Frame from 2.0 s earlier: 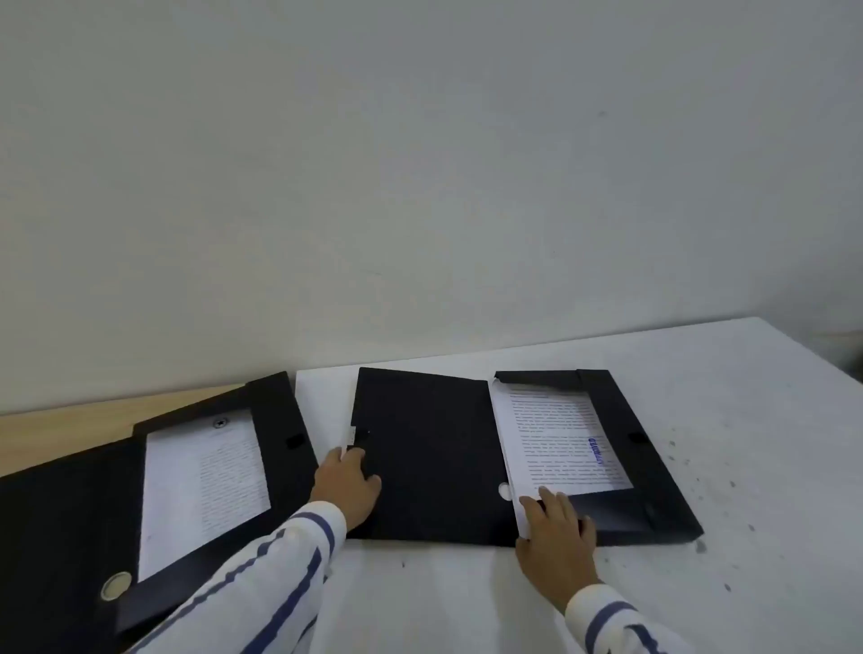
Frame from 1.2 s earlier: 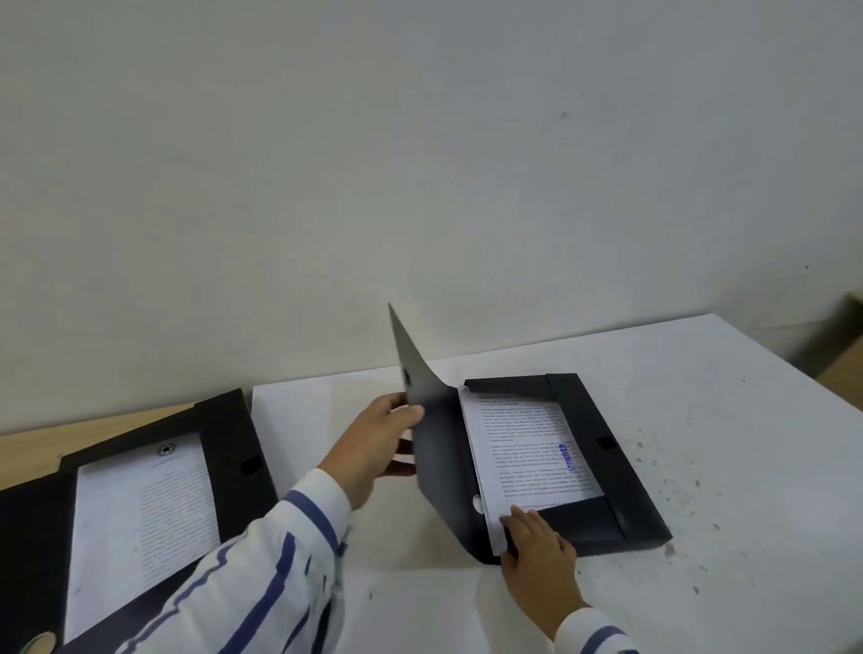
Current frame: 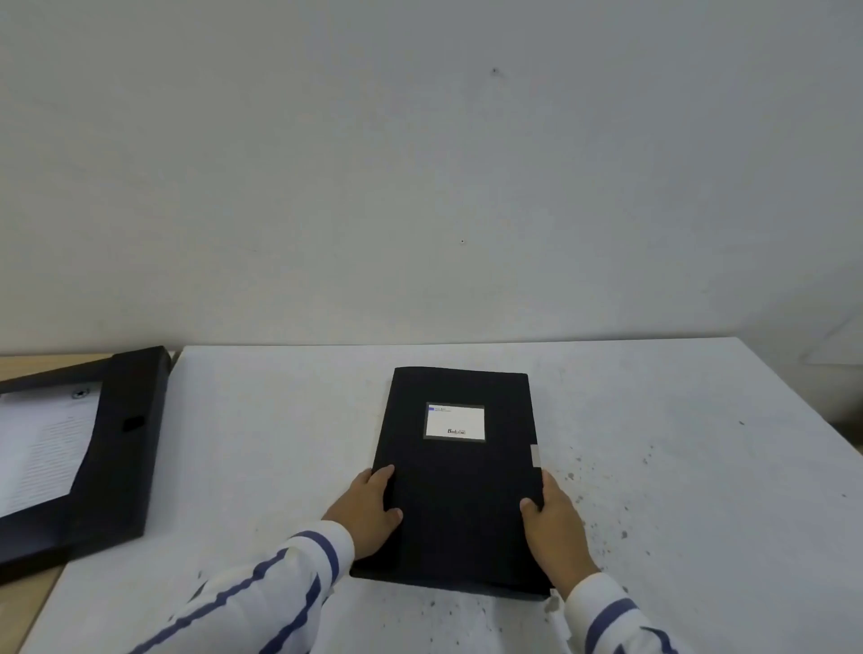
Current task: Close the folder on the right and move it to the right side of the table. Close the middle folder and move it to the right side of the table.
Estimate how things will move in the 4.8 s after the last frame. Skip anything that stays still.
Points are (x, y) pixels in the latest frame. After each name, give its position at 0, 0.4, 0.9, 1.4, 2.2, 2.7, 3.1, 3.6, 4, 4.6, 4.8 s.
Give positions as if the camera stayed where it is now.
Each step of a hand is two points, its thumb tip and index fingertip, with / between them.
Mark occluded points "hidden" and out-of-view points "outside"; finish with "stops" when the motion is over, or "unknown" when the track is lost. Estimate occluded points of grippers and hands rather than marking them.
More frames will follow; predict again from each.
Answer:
black box folder with white label: (456, 472) (452, 474) (471, 431) (465, 412) (447, 389) stops
black box folder with white label: (67, 456) (67, 456) (67, 456) (67, 456) (67, 456) (67, 456) (67, 456) (78, 466) (23, 472) (52, 447) (67, 451)
left hand: (404, 504)/(391, 459) (404, 506)/(385, 469) (433, 457)/(414, 433) (434, 434)/(415, 416) (283, 465)/(262, 443) outside outside outside outside outside outside
right hand: (522, 495)/(527, 475) (514, 516)/(525, 497) (539, 459)/(534, 436) (529, 431)/(527, 415) (311, 467)/(311, 438) (1, 544)/(14, 504) outside outside outside (13, 432)/(38, 382) (79, 458)/(97, 412)

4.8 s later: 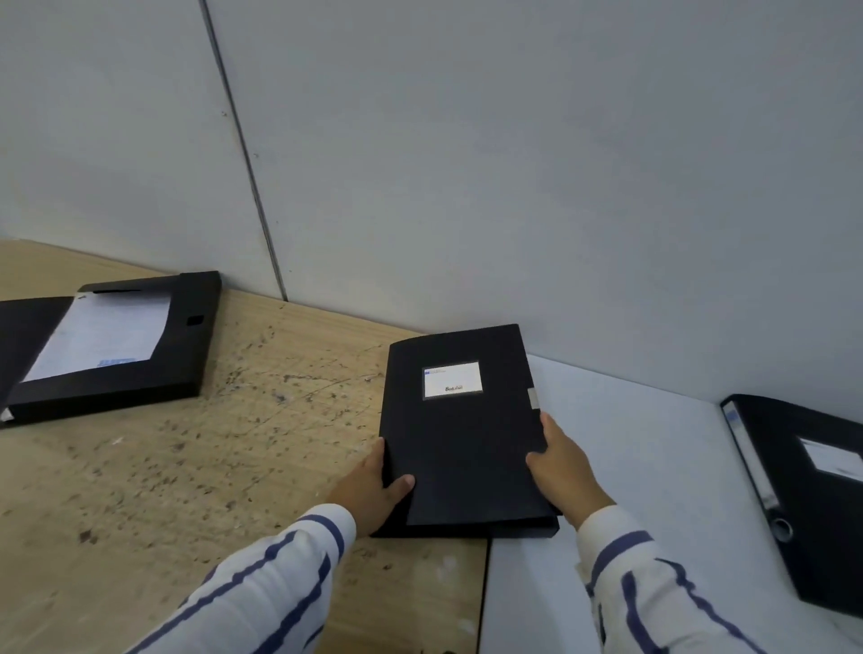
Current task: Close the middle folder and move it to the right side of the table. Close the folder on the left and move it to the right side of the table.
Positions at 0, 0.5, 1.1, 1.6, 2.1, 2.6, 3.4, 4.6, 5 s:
black box folder with white label: (461, 429) (456, 437) (549, 455) (637, 466) (641, 466) (638, 463) (667, 441) stops
left hand: (415, 474)/(383, 433) (413, 479)/(385, 440) (518, 491)/(499, 447) (633, 500)/(602, 460) (649, 503)/(611, 465) (646, 497)/(599, 459) (433, 510)/(412, 464) outside outside
right hand: (532, 453)/(530, 411) (511, 479)/(530, 455) (619, 524)/(634, 488) (740, 538)/(748, 505) (749, 528)/(771, 497) (743, 526)/(768, 498) (471, 533)/(473, 487) (19, 429)/(26, 397) (10, 404)/(24, 371)

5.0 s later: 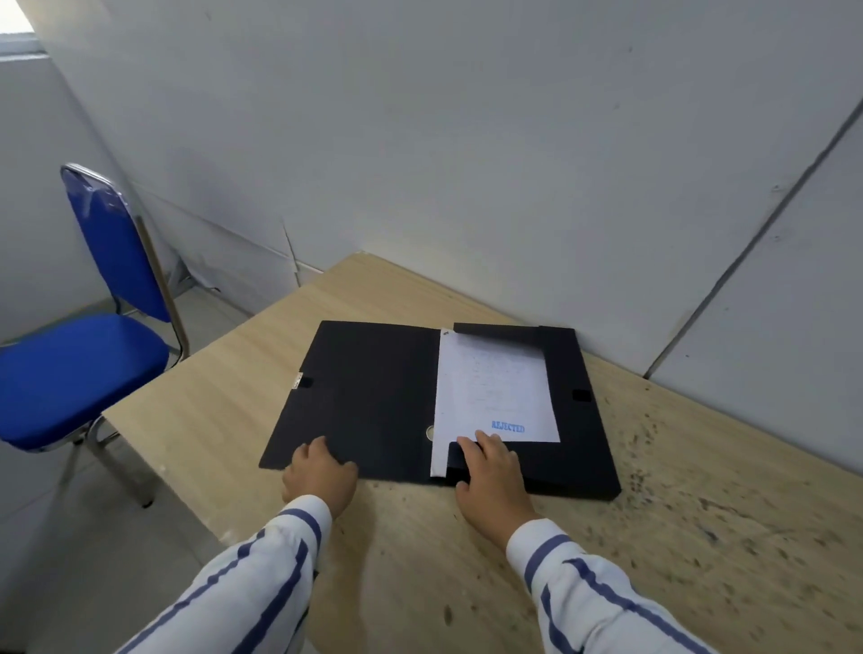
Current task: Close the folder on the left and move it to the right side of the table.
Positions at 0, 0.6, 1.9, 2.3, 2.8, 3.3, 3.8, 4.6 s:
black box folder with white label: (512, 405) (520, 408) (518, 399) (511, 411) (511, 414) (572, 456) (750, 530) outside
left hand: (351, 460)/(322, 441) (290, 428)/(273, 437) (516, 424)/(485, 389) (503, 431)/(466, 389) (493, 434)/(465, 398) (549, 477)/(524, 421) (786, 581)/(739, 504) outside
right hand: (460, 472)/(461, 432) (451, 462)/(463, 428) (601, 423)/(603, 389) (588, 441)/(601, 419) (578, 451)/(594, 435) (656, 531)/(664, 506) outside outside

